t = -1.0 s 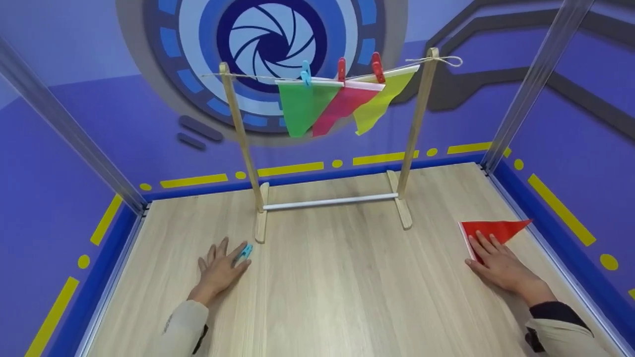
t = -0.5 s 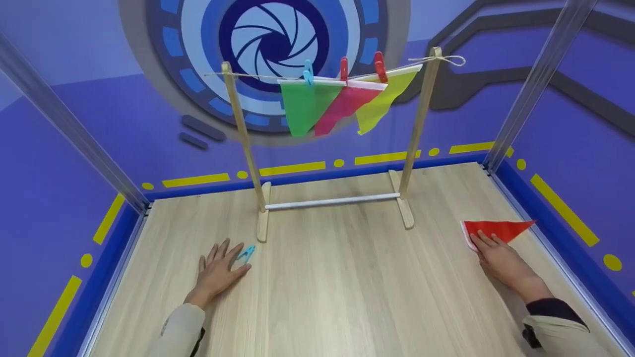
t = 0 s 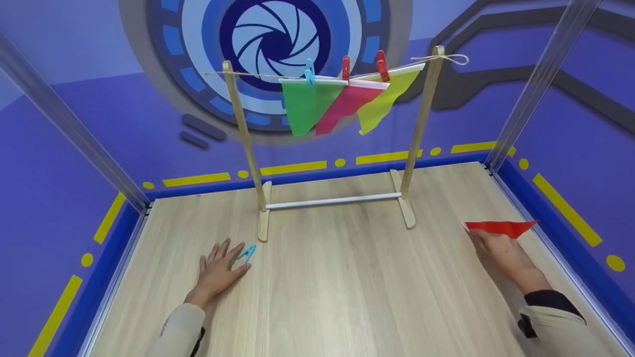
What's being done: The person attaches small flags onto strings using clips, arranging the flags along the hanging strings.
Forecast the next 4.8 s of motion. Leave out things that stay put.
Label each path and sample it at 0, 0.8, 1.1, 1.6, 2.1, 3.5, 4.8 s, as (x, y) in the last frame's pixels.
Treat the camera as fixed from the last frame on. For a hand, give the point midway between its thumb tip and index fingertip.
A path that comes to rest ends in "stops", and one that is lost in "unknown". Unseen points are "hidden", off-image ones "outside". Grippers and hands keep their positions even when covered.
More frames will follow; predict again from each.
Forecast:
red triangular flag: (499, 229) (492, 229) (492, 230) (487, 227) (486, 224) (445, 225) (425, 219)
light blue clothespin: (247, 254) (247, 254) (247, 254) (247, 254) (240, 252) (242, 254) (243, 206)
right hand: (480, 247) (472, 249) (472, 250) (473, 247) (472, 233) (454, 227) (433, 217)

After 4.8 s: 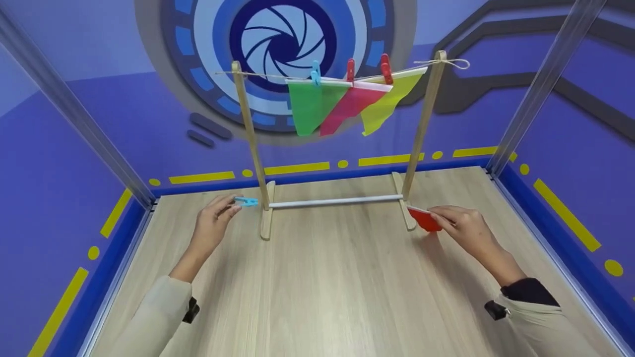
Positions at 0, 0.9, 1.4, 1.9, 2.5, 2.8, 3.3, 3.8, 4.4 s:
red triangular flag: (426, 220) (404, 216) (387, 214) (374, 200) (350, 186) (338, 169) (319, 131) (288, 113) hidden
light blue clothespin: (247, 202) (252, 181) (253, 162) (256, 131) (259, 88) (272, 82) (278, 74) (278, 69) hidden
left hand: (245, 204) (249, 181) (252, 165) (255, 135) (259, 91) (272, 83) (280, 69) (280, 60) unknown
right hand: (434, 218) (414, 213) (397, 205) (385, 192) (362, 175) (353, 157) (332, 115) (300, 98) unknown

